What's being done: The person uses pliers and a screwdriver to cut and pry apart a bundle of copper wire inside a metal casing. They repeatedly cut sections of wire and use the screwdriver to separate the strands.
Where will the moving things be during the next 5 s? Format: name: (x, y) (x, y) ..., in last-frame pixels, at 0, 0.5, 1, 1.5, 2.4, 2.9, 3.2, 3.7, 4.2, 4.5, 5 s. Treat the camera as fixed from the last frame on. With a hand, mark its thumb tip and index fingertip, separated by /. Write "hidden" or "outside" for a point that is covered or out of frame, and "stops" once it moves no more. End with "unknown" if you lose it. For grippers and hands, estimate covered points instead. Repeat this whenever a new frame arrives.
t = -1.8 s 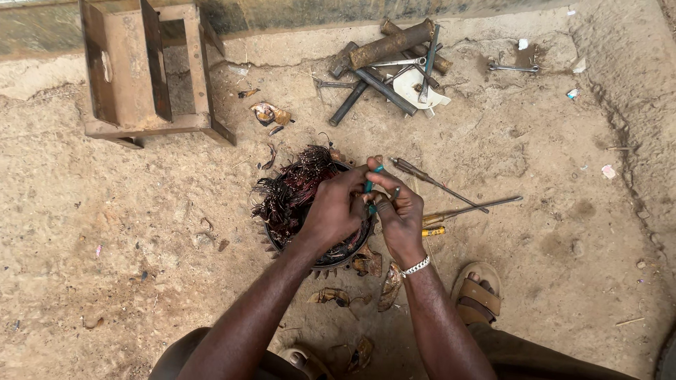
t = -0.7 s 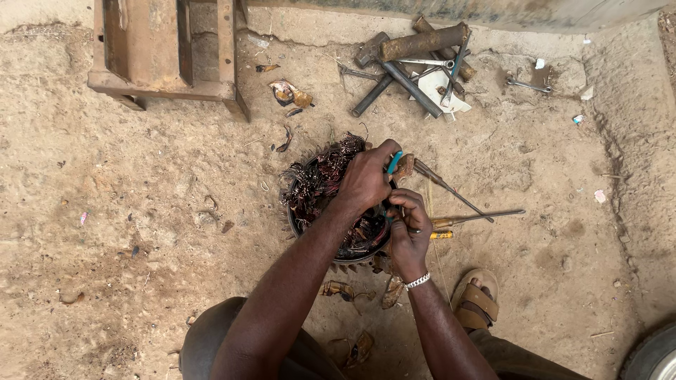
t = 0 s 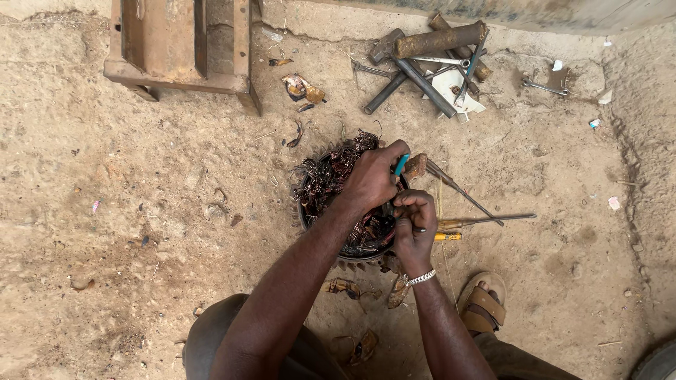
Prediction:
teal-handled pliers: (395, 190) (399, 180) (405, 183) (382, 198) (457, 224) (430, 205) (397, 177) (394, 196) (395, 196) (393, 197) (386, 197)
left hand: (391, 179)/(403, 159) (422, 228)/(399, 146) (422, 223)/(407, 158) (408, 222)/(386, 174) (355, 203)/(371, 195) (387, 215)/(399, 191) (400, 174)/(410, 167) (401, 155)/(405, 142) (405, 163)/(407, 149) (401, 164)/(403, 147) (383, 159)/(385, 147)
right hand: (402, 218)/(402, 203) (396, 194)/(413, 169) (389, 187)/(393, 169) (369, 181)/(372, 189) (493, 193)/(483, 198) (458, 187)/(431, 162) (403, 180)/(410, 167) (414, 217)/(418, 216) (408, 218)/(412, 216) (407, 216)/(410, 214) (398, 197)/(400, 195)

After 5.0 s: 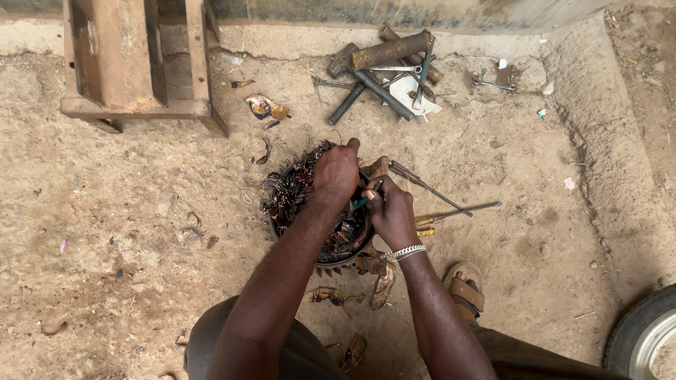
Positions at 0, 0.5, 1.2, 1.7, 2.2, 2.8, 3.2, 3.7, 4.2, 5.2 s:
teal-handled pliers: (358, 196) (357, 198) (358, 174) (353, 176) (363, 193) (360, 199) (366, 196) (362, 194) (356, 196) (354, 188)
left hand: (351, 161)/(352, 150) (346, 161)/(352, 151) (384, 223)/(352, 144) (377, 200)/(360, 155) (366, 172)/(372, 163) (362, 168)/(367, 151) (367, 169)/(373, 158) (366, 166)/(370, 158) (356, 158)/(364, 149) (377, 211)/(357, 167)
right hand: (368, 194)/(369, 192) (369, 213)/(367, 209) (347, 193)/(361, 155) (354, 193)/(355, 172) (369, 199)/(363, 180) (370, 214)/(370, 188) (371, 199)/(372, 180) (368, 204)/(369, 181) (372, 204)/(374, 179) (353, 188)/(350, 177)

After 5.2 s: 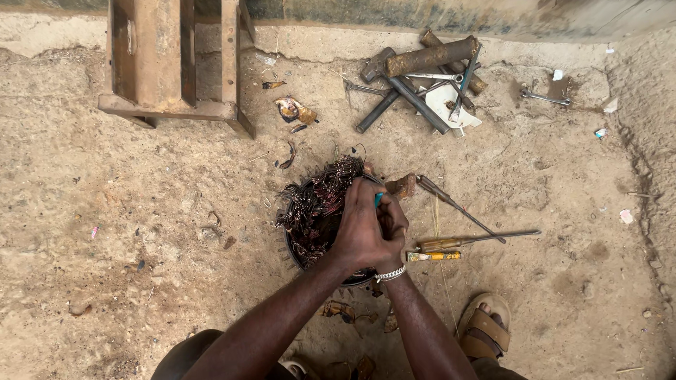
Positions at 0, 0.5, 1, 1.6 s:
teal-handled pliers: (378, 207) (377, 199) (390, 194) (454, 226)
left hand: (400, 235)/(382, 187) (403, 227)/(389, 180) (401, 189)/(393, 173) (364, 235)/(364, 213)
right hand: (377, 206)/(375, 194) (370, 201)/(370, 190) (377, 195)/(365, 191) (470, 196)/(469, 201)

